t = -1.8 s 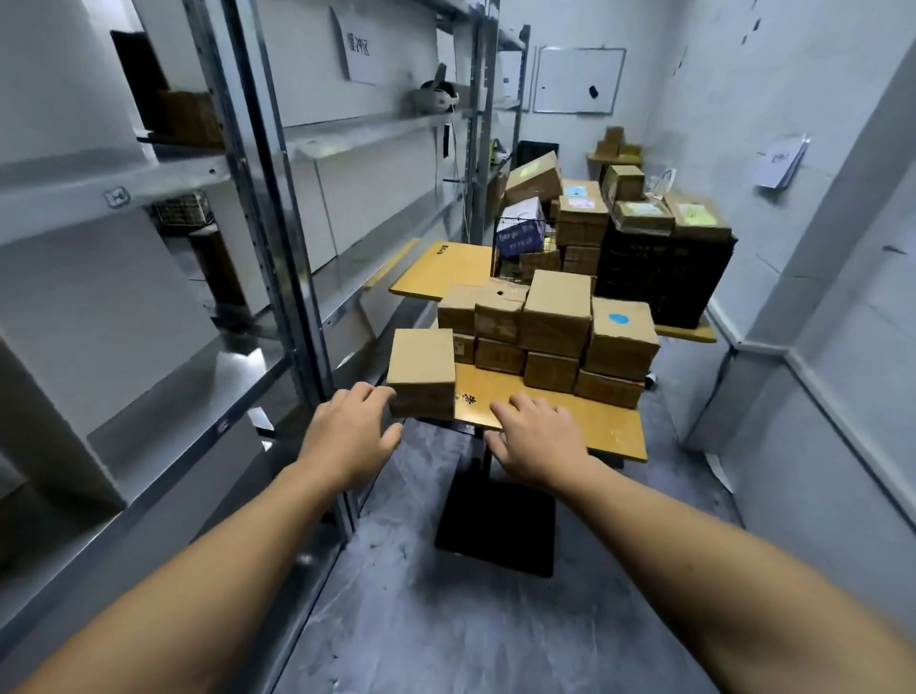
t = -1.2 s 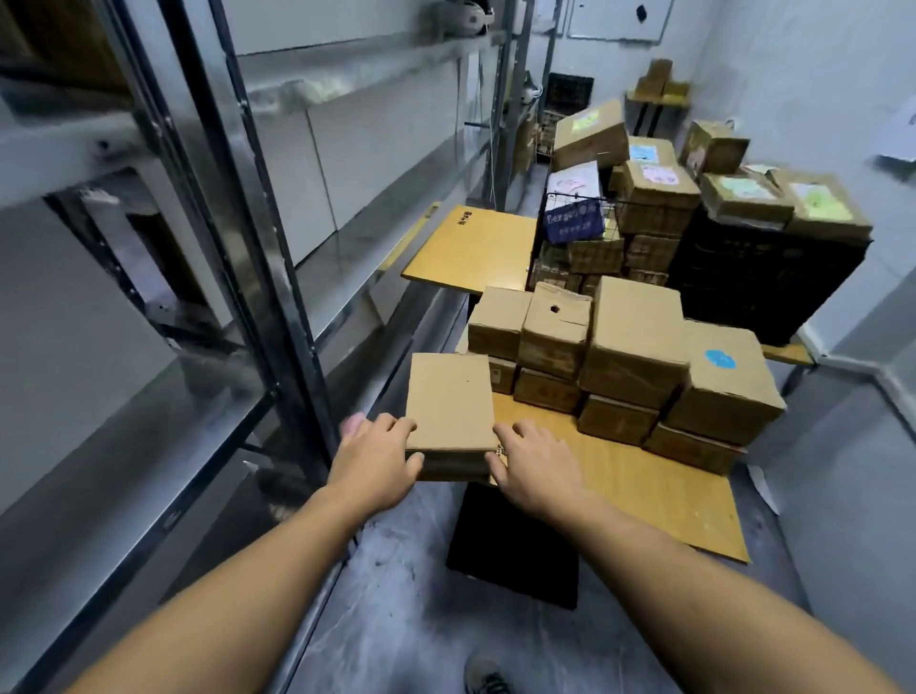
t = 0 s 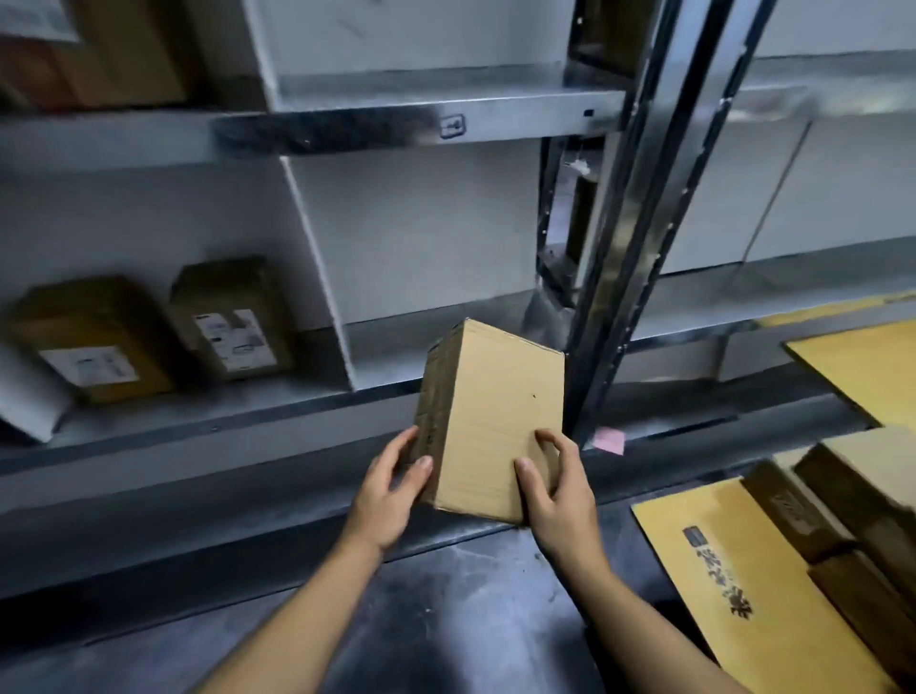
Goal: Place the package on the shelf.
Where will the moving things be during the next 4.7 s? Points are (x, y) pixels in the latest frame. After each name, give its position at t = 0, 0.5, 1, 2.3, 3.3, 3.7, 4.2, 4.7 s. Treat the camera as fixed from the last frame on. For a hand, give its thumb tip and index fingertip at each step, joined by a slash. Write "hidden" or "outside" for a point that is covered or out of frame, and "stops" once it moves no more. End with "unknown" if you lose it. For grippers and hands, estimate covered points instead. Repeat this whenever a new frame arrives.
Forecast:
cardboard box with white label marked 9877: (491, 421) (95, 503) outside outside outside outside outside outside
left hand: (438, 459)/(424, 430) (70, 624)/outside outside outside outside outside outside outside
right hand: (518, 460)/(533, 433) (53, 598)/(135, 505) outside/(4, 511) outside outside outside outside (2, 566)/(71, 525)

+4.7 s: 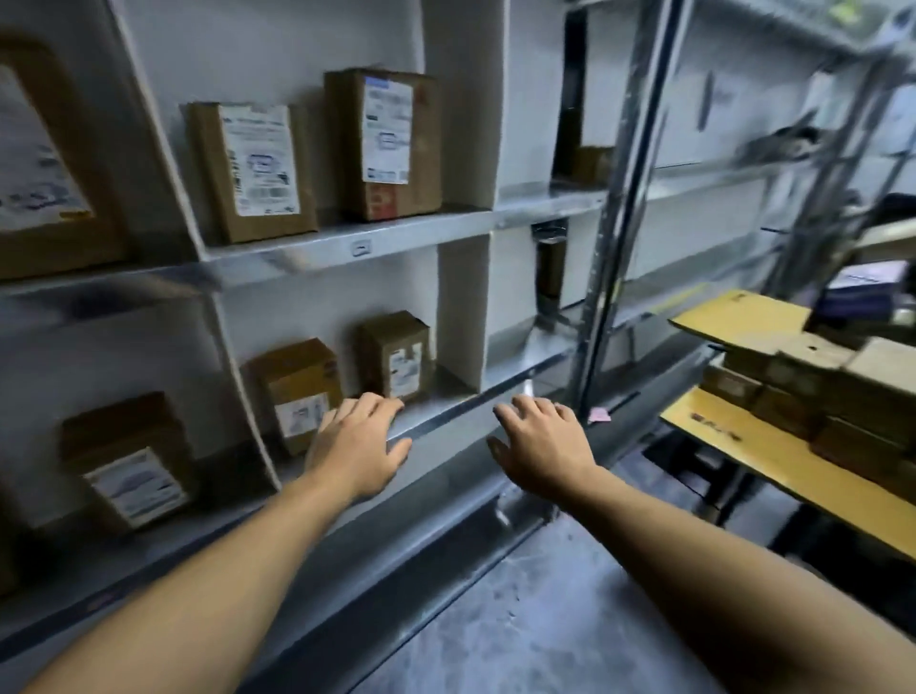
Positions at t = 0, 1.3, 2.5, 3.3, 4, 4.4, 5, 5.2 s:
cardboard box with blue sticker and 512 label: hidden outside outside outside (881, 290) (756, 292) (617, 297) (594, 264)
left hand: (412, 430)/(404, 395) outside outside outside (863, 320)/(831, 299) (758, 346)/(728, 312) (598, 373)/(570, 330) (575, 340)/(549, 298)
right hand: (492, 445)/(503, 422) outside outside outside (902, 325)/(898, 307) (779, 320)/(766, 303) (629, 335)/(632, 284) (598, 299)/(620, 251)

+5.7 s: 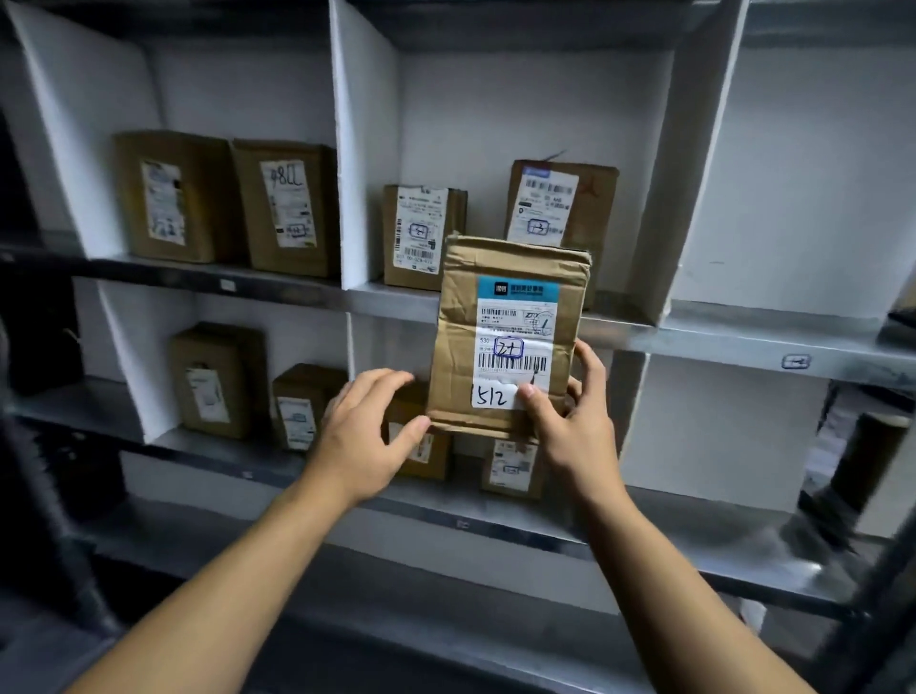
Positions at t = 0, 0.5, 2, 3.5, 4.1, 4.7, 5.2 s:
cardboard box with blue sticker and 512 label: (508, 338) (258, 373) (1, 388) outside (14, 350) outside (6, 327)
left hand: (425, 418)/(413, 377) (182, 465)/(187, 422) outside (36, 386)/(57, 360) (41, 428)/(58, 404) outside outside
right hand: (526, 386)/(568, 337) (321, 413)/(358, 366) (81, 426)/(124, 399) (97, 373)/(121, 343) (132, 402)/(152, 369) (6, 383)/(42, 358) (59, 365)/(93, 348)

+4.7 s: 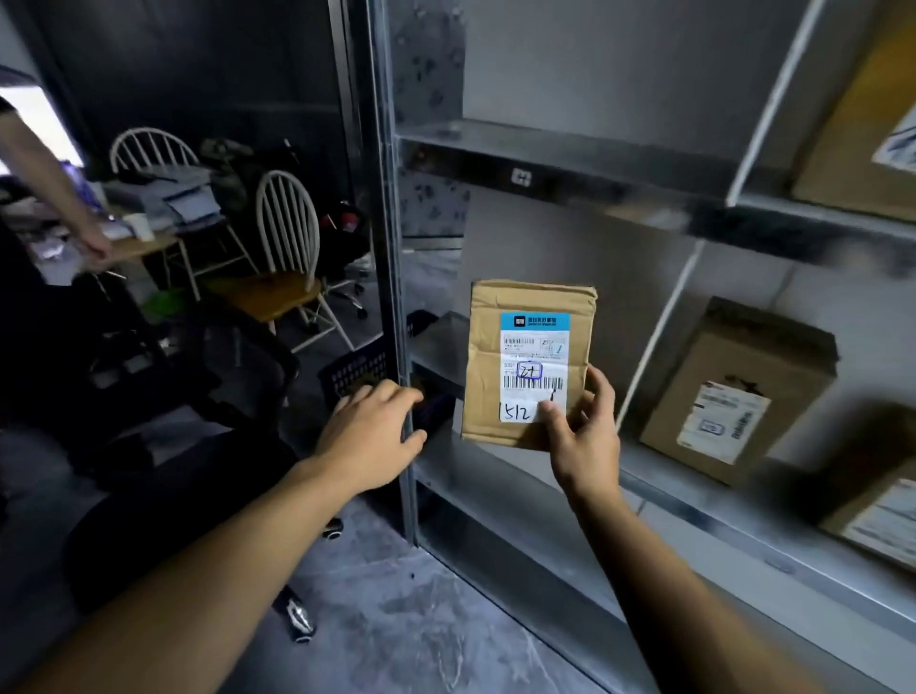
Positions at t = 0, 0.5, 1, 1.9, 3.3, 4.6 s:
cardboard box with blue sticker and 512 label: (530, 365) (490, 301) (489, 306) (481, 308) stops
left hand: (425, 424)/(422, 386) (411, 349)/(411, 326) (432, 337)/(434, 318) (445, 371)/(461, 351) unknown
right hand: (544, 401)/(581, 363) (497, 330)/(530, 310) (486, 349)/(520, 319) (500, 400)/(523, 397) unknown

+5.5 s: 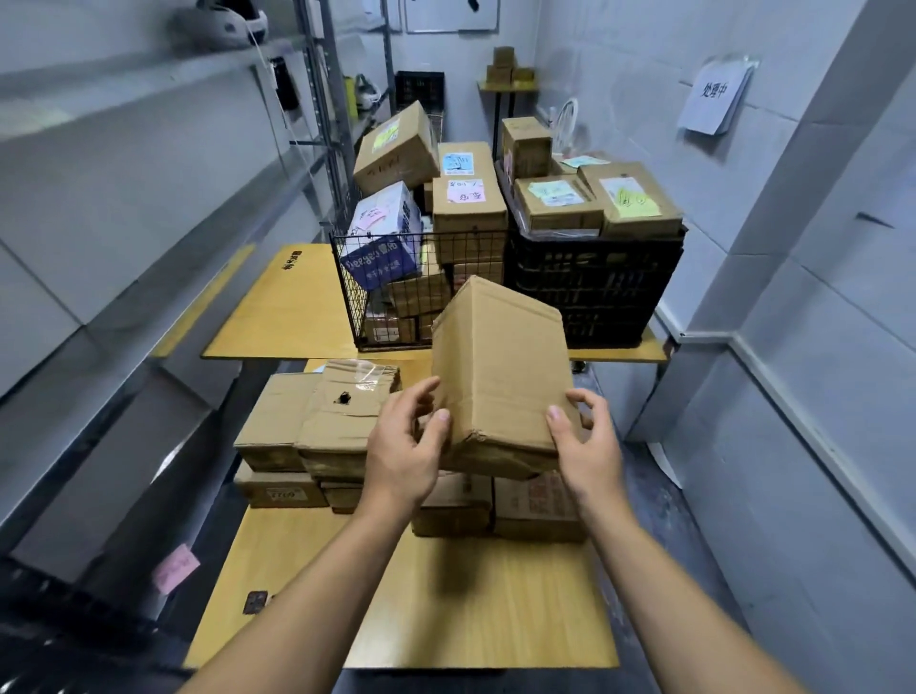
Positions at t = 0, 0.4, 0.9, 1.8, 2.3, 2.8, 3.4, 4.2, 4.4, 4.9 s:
larger cardboard box with white shipping label: (501, 375) (502, 372) (464, 359) hidden hidden hidden hidden hidden hidden hidden
left hand: (444, 411)/(440, 375) (492, 438)/(457, 388) (425, 450)/(376, 395) unknown
right hand: (550, 407)/(562, 393) (563, 424)/(557, 401) (537, 411)/(533, 378) unknown

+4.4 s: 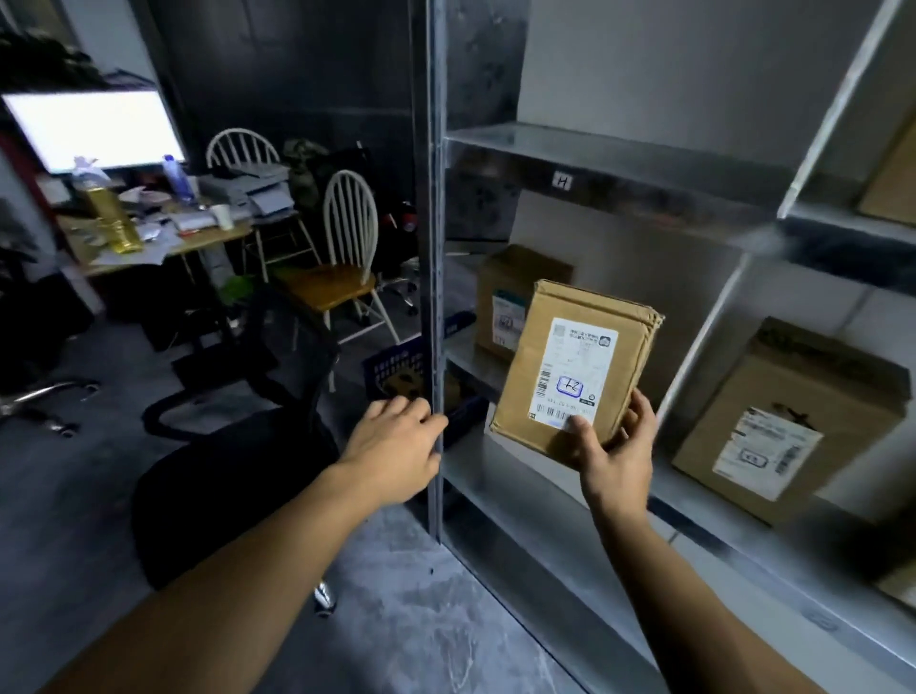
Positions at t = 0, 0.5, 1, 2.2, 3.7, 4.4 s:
larger cardboard box with white shipping label: (575, 373) (599, 340) (613, 326) (602, 334) hidden hidden
left hand: (446, 443)/(447, 410) (505, 377)/(509, 353) (506, 351)/(517, 331) (559, 414)/(585, 398) unknown
right hand: (575, 408)/(635, 384) (598, 380)/(643, 382) (607, 380)/(656, 365) (613, 450)/(631, 459) unknown

